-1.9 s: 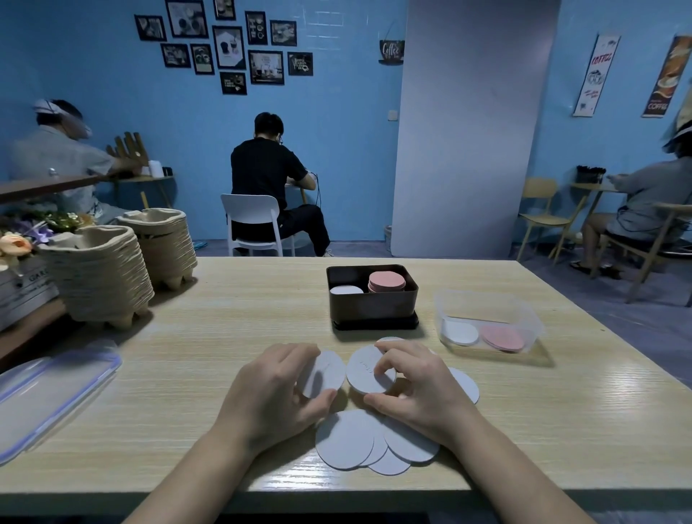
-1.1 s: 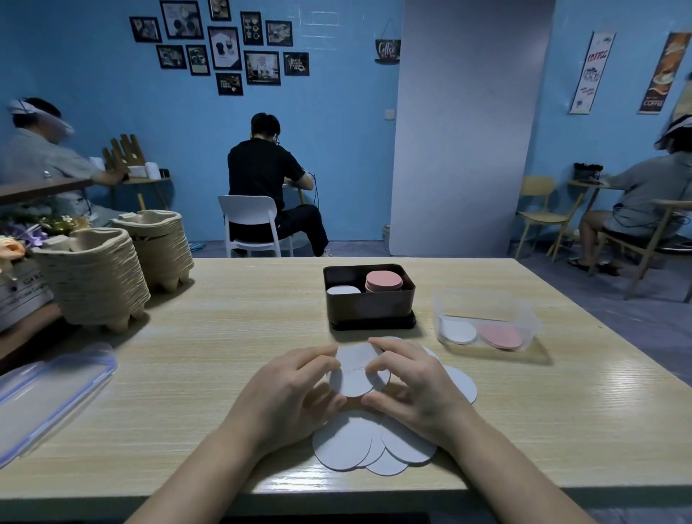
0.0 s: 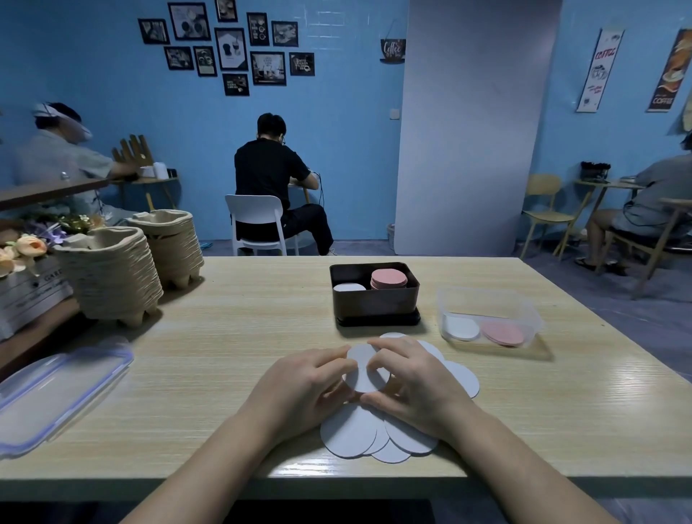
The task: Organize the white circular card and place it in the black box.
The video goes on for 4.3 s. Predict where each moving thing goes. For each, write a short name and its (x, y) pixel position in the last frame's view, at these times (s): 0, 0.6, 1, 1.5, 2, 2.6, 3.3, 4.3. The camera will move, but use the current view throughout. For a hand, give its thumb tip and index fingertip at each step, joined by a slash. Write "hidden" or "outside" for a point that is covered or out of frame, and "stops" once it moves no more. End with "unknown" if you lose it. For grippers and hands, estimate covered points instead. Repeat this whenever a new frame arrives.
stack of white round cards: (367, 367) (394, 377) (391, 368) (387, 360) (374, 358) (374, 360) (377, 361) (386, 358)
white round card: (348, 430) (348, 427) (342, 396) (342, 365) (364, 359) hidden hidden hidden
white round card: (365, 429) (365, 429) (358, 396) (355, 397) (355, 397) (355, 397) (355, 397) (343, 372)
left hand: (351, 389)/(351, 369) (358, 440)/(352, 396) (354, 418)/(349, 374) (348, 391)/(335, 360) (367, 387)/(355, 355) (362, 387)/(359, 362) (359, 383)/(362, 355) (357, 390)/(346, 357)
right hand: (362, 399)/(373, 375) (392, 408)/(407, 387) (388, 400)/(402, 377) (383, 391)/(394, 369) (375, 385)/(386, 368) (373, 390)/(385, 366) (373, 389)/(387, 368) (383, 388)/(394, 367)

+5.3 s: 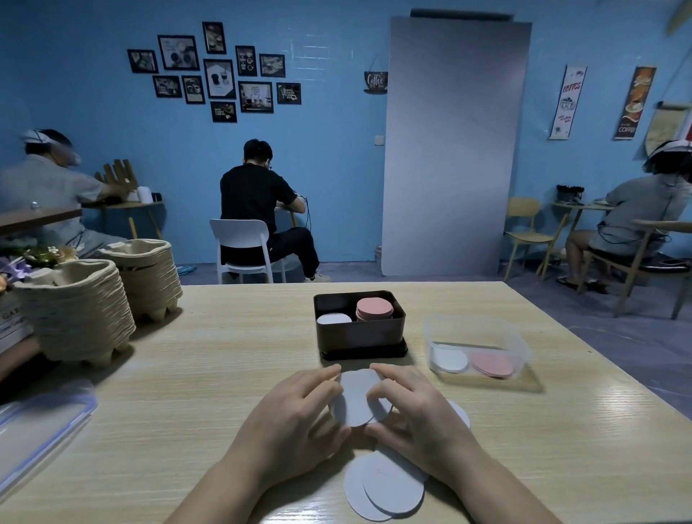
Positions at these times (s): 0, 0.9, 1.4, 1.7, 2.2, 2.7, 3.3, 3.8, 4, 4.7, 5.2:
stack of white round cards: (365, 395) (364, 397) (363, 400) (362, 401) (358, 387) (354, 303) (335, 305) (332, 315) stops
left hand: (344, 431)/(338, 398) (347, 421)/(352, 396) (347, 425)/(351, 398) (344, 423)/(347, 403) (343, 414)/(339, 396) (319, 335)/(319, 311) (320, 349)/(320, 315) (319, 355)/(320, 319) (319, 355)/(320, 319) (340, 406)/(342, 376) (374, 517)/(371, 449)
right hand: (368, 426)/(376, 405) (365, 428)/(371, 401) (366, 433)/(372, 405) (362, 435)/(373, 407) (362, 414)/(367, 391) (352, 323)/(363, 307) (330, 318)/(342, 301) (329, 326)/(339, 315) (330, 325)/(339, 315) (361, 390)/(367, 385) outside/(384, 457)

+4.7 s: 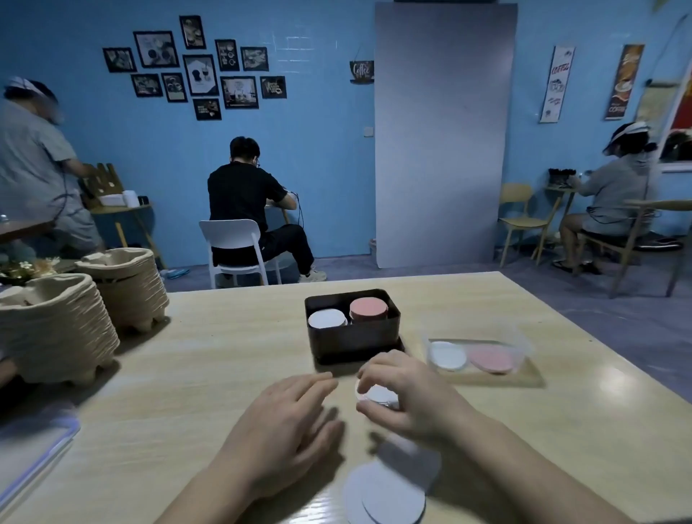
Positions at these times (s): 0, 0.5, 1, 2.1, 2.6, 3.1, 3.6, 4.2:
stack of white round cards: (394, 494) (395, 498) (384, 446) (395, 422) (389, 428) (388, 417) stops
white round card: (365, 496) (368, 500) (359, 451) (336, 420) (376, 426) hidden hidden hidden
left hand: (336, 420)/(337, 386) outside/(370, 465) (362, 473)/(361, 425) (345, 448)/(323, 414) (389, 451)/(369, 411) (378, 447)/(371, 409) (375, 447)/(375, 405) (375, 442)/(370, 418)
right hand: (358, 402)/(364, 395) outside/(384, 473) (384, 479)/(381, 433) (389, 452)/(397, 414) (384, 466)/(384, 421) (387, 451)/(404, 427) (389, 445)/(402, 425) (386, 450)/(398, 426)

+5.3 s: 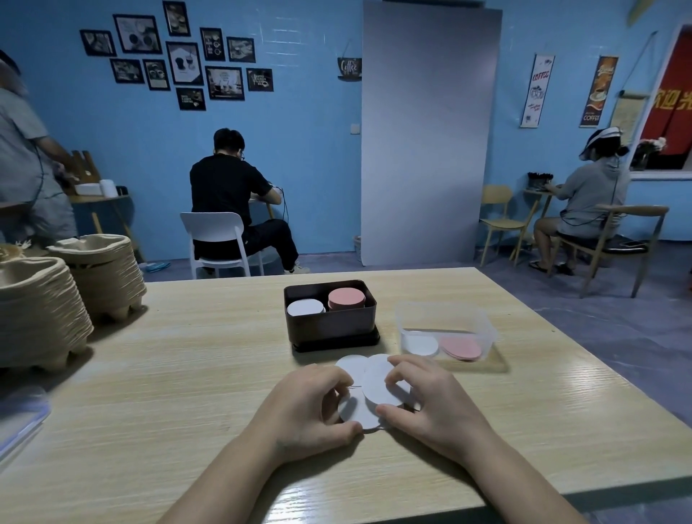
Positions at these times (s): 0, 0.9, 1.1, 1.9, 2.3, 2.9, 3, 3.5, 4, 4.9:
stack of white round cards: (386, 385) (388, 385) (389, 383) (377, 391) (379, 382) (378, 386) (377, 387) (379, 390) (353, 346) (303, 301)
white round card: (360, 406) (357, 410) (355, 409) (364, 391) hidden hidden hidden hidden hidden hidden
left hand: (361, 426)/(353, 388) (367, 435)/(357, 385) (362, 432)/(354, 388) (371, 418)/(360, 383) (359, 406)/(359, 377) (358, 404)/(356, 395) (356, 405)/(354, 395) (359, 410)/(357, 398) (330, 363)/(331, 349) (293, 338)/(296, 307)
right hand: (378, 412)/(393, 394) (379, 411)/(395, 393) (378, 411)/(396, 395) (373, 421)/(374, 394) (378, 410)/(387, 391) (373, 417)/(385, 397) (371, 416)/(387, 399) (370, 419)/(386, 400) (354, 369)/(363, 354) (297, 305)/(309, 300)

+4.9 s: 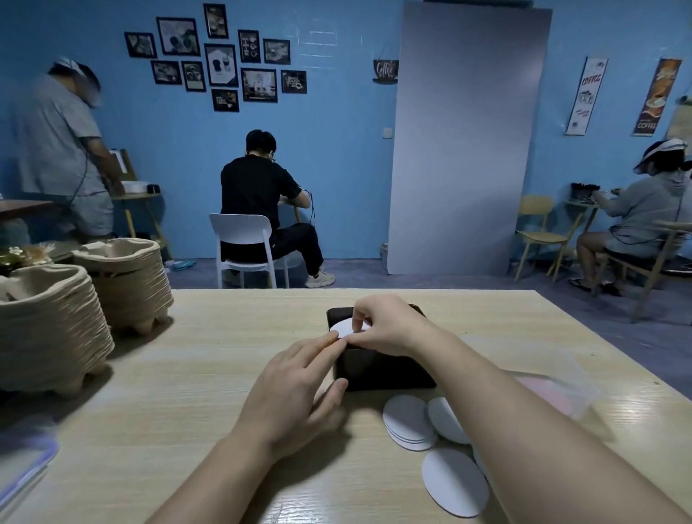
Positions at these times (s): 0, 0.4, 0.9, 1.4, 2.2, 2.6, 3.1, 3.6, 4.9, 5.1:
stack of white round cards: (518, 477) (518, 477) (518, 477) (524, 473) (519, 476) (466, 477) (471, 459) (474, 460) (484, 452) (487, 449)
white round card: (455, 482) (455, 482) (455, 482) (456, 482) (445, 463) (445, 465) hidden hidden hidden hidden
left hand: (341, 380)/(343, 339) (342, 382)/(345, 338) (383, 420)/(383, 406) (455, 476)/(446, 446) (464, 507)/(439, 438) (468, 509)/(446, 433) (441, 481)/(443, 451) (443, 476)/(447, 451) (430, 449)/(425, 414) (431, 452)/(420, 433)
right hand: (343, 335)/(357, 329) (343, 333)/(355, 329) (443, 396)/(447, 397) (499, 495)/(506, 470) (502, 503)/(500, 453) (453, 511)/(454, 453) (468, 496)/(487, 474) (464, 499)/(480, 473) (475, 483)/(468, 445) (478, 476)/(490, 460)

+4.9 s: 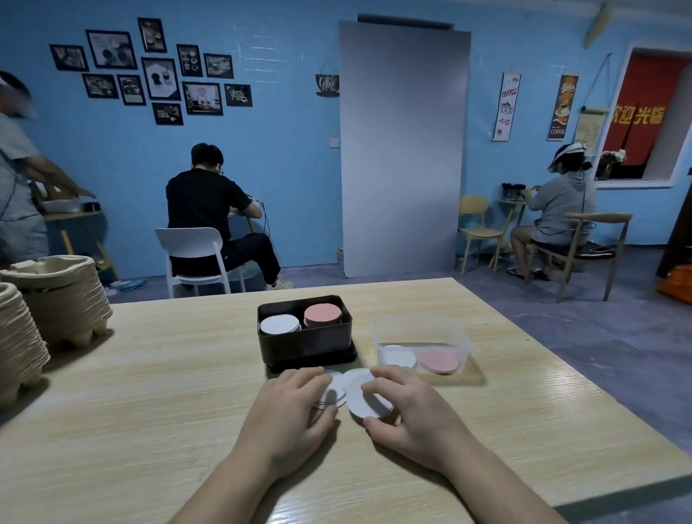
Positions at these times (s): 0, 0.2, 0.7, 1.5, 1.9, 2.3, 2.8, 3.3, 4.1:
white round card: (328, 386) (328, 386) (327, 387) (310, 384) (344, 393) hidden hidden hidden hidden
white round card: hidden hidden hidden (328, 391) hidden hidden hidden hidden (307, 378)
left hand: (335, 404)/(336, 380) (334, 404)/(333, 396) (334, 402)/(320, 405) (320, 399)/(306, 389) (343, 419)/(336, 394) (355, 429)/(345, 400) (345, 411)/(340, 400) (341, 423)/(342, 390) (316, 393)/(305, 387)
right hand: (368, 423)/(366, 398) (372, 418)/(384, 407) (369, 422)/(380, 408) (368, 425)/(382, 410) (359, 425)/(361, 392) (359, 434)/(359, 402) (361, 428)/(371, 405) (356, 432)/(370, 411) (361, 428)/(376, 409)

